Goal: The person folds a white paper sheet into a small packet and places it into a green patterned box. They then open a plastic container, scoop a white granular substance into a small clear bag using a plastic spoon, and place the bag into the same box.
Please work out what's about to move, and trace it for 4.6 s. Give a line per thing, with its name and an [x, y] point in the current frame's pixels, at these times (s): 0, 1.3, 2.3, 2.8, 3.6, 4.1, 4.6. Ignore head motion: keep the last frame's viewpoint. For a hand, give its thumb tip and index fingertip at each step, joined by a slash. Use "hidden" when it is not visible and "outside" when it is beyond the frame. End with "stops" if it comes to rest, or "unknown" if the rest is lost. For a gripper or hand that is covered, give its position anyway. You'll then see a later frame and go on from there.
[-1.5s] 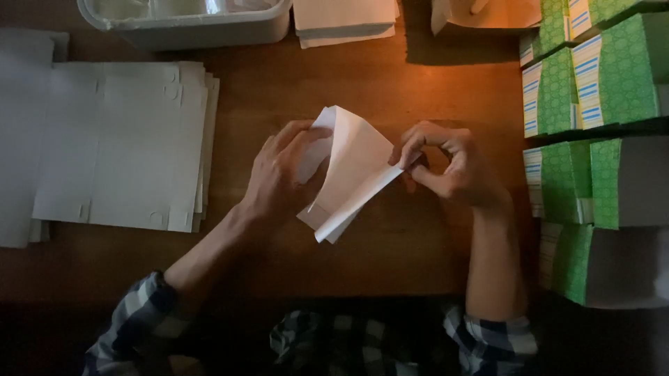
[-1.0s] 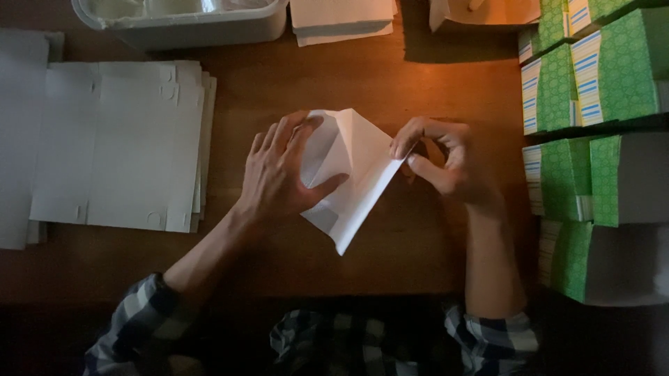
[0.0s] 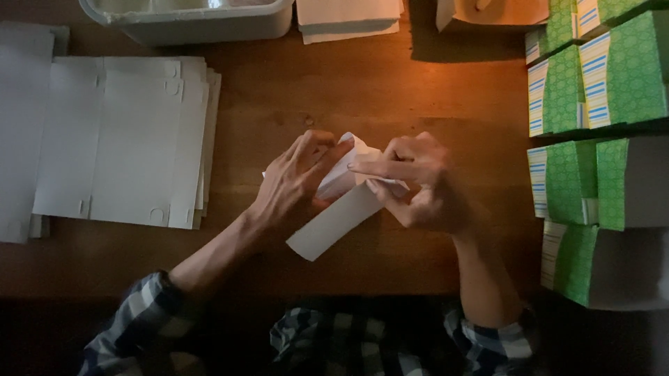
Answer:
white paper napkin: [340, 198] [360, 224] [374, 221] [382, 220] [346, 199] [340, 185] [343, 182]
left hand: [348, 185]/[350, 148] [376, 200]/[380, 186] [377, 203]/[382, 204] [395, 244]/[396, 220] [371, 180]/[369, 170] [370, 158]/[365, 145] [370, 162]/[359, 150]
right hand: [369, 180]/[354, 175] [410, 217]/[407, 211] [404, 202]/[435, 172] [412, 205]/[426, 169] [392, 159]/[386, 148] [382, 149]/[384, 147] [386, 161]/[391, 150]

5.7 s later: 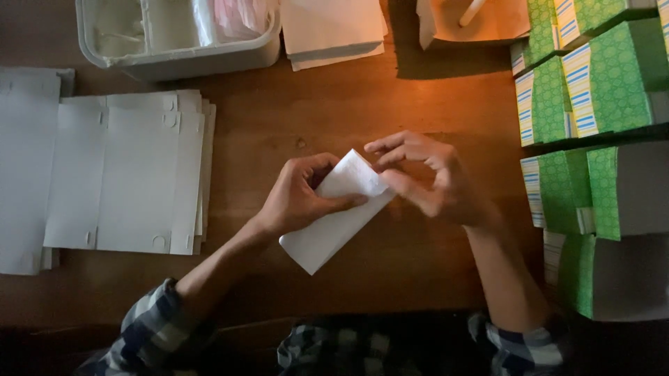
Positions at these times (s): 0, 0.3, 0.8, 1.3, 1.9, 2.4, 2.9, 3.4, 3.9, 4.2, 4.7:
white paper napkin: [334, 214] [338, 213] [346, 213] [345, 208] [364, 221] [369, 228] [374, 194] [368, 174] [378, 165] [379, 158] [378, 164]
left hand: [363, 204]/[353, 182] [363, 203]/[352, 181] [364, 192]/[360, 184] [349, 177]/[339, 138] [346, 184]/[342, 175] [347, 197]/[349, 191] [347, 191]/[342, 186] [346, 176]/[338, 162] [333, 179]/[312, 104] [337, 175]/[340, 132] [338, 167]/[345, 164]
right hand: [382, 176]/[380, 175] [372, 181]/[390, 195] [372, 183]/[375, 186] [370, 163]/[367, 167] [366, 171]/[364, 174] [357, 175]/[356, 184] [377, 176]/[374, 186] [389, 184]/[391, 175] [393, 170]/[402, 153] [402, 147]/[412, 140] [406, 144]/[410, 144]

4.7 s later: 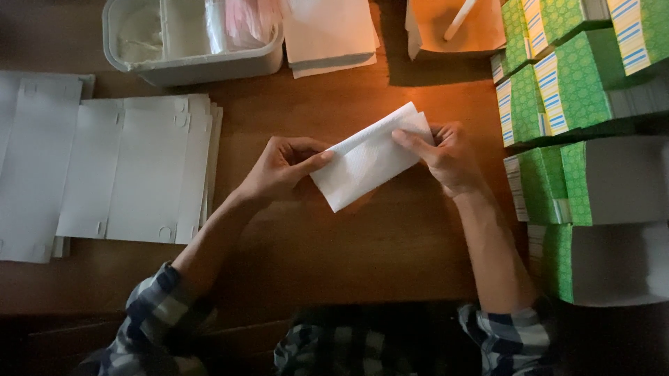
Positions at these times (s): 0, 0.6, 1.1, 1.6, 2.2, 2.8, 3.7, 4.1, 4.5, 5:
white paper napkin: [370, 157] [368, 163] [348, 114] [335, 133] [333, 134] [321, 94] [312, 110] [312, 107] [313, 112] [313, 113]
left hand: [333, 155]/[339, 155] [343, 195]/[340, 177] [344, 160]/[334, 146] [339, 150]/[330, 145] [337, 149]/[331, 151] [341, 146]/[332, 140] [344, 166]/[348, 155] [347, 164]/[350, 152] [352, 163]/[355, 161] [344, 172]/[344, 173]
right hand: [396, 140]/[400, 141] [394, 134]/[396, 143] [347, 165]/[350, 159] [340, 187]/[350, 183] [336, 188]/[341, 179] [376, 137]/[392, 137] [366, 141]/[367, 147] [355, 149]/[357, 154] [349, 149]/[353, 152] [357, 150]/[359, 154]

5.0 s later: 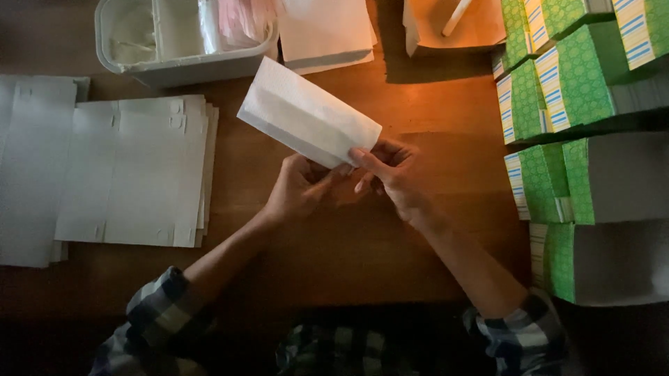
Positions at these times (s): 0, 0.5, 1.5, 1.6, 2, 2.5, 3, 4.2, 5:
white paper napkin: [308, 114] [310, 113] [307, 117] [314, 119] [339, 127] [358, 153] [350, 170] [373, 165] [377, 169]
left hand: [341, 173]/[341, 174] [334, 165]/[338, 165] [331, 155]/[331, 163] [335, 158]/[334, 167] [334, 154]/[330, 168] [340, 172]/[327, 189] [326, 150]/[333, 156] [361, 207]/[360, 188] [360, 214]/[361, 195]
right hand: [353, 151]/[355, 155] [352, 150]/[358, 152] [372, 148]/[381, 143] [375, 144]/[379, 139] [364, 174]/[371, 171] [366, 145]/[368, 151] [357, 145]/[358, 150] [395, 114]/[389, 122] [379, 119]/[382, 136]

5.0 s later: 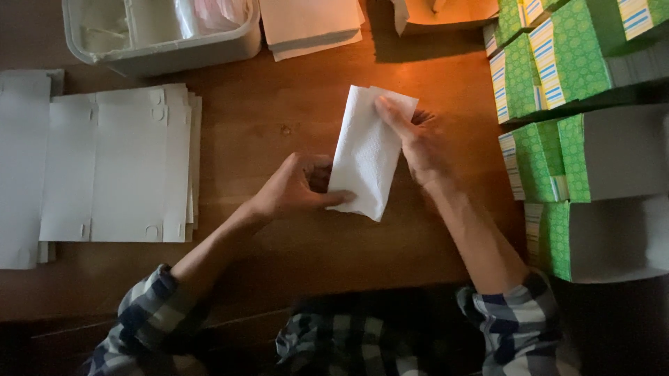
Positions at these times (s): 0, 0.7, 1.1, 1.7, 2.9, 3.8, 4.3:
white paper napkin: [369, 153] [327, 101] [323, 113] [333, 120] [403, 198] [388, 238] [383, 235]
left hand: [353, 200]/[354, 181] [335, 157]/[330, 141] [325, 141]/[321, 150] [327, 147]/[322, 168] [366, 233]/[368, 202] [390, 198]/[387, 183] [382, 195]/[381, 182]
right hand: [370, 100]/[374, 118] [352, 157]/[360, 168] [347, 177]/[345, 166] [335, 190]/[337, 181] [427, 180]/[437, 205] [411, 207]/[400, 206] [430, 229]/[410, 197]

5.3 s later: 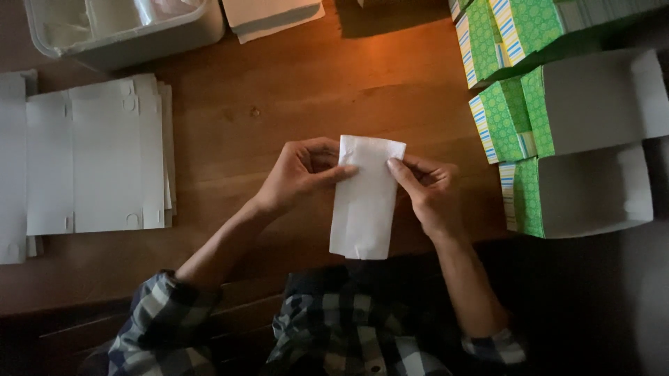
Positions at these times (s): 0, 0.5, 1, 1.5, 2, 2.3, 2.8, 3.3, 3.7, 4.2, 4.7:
white paper napkin: [366, 196] [367, 209] [369, 212] [383, 223] [515, 233] outside outside [623, 164] [475, 167] [309, 173] [362, 172]
open green patterned box: [587, 150] [587, 150] [587, 150] [587, 150] [587, 150] [587, 150] [587, 150] [587, 150] [575, 147] [508, 195] [377, 130]
left hand: [359, 170]/[359, 155] [350, 164]/[358, 162] [355, 183]/[357, 159] [359, 188]/[367, 181] [565, 208]/[562, 196] outside outside [576, 210]/[546, 223] [435, 171]/[426, 172] [261, 192]/[263, 202] [320, 181]/[313, 162]
right hand: [382, 161]/[380, 166] [391, 173]/[389, 164] [390, 174]/[382, 171] [403, 181]/[403, 171] [558, 223]/[553, 209] outside outside [597, 234]/[611, 218] [661, 186]/outside [582, 244]/[576, 241] [432, 174]/[439, 153]

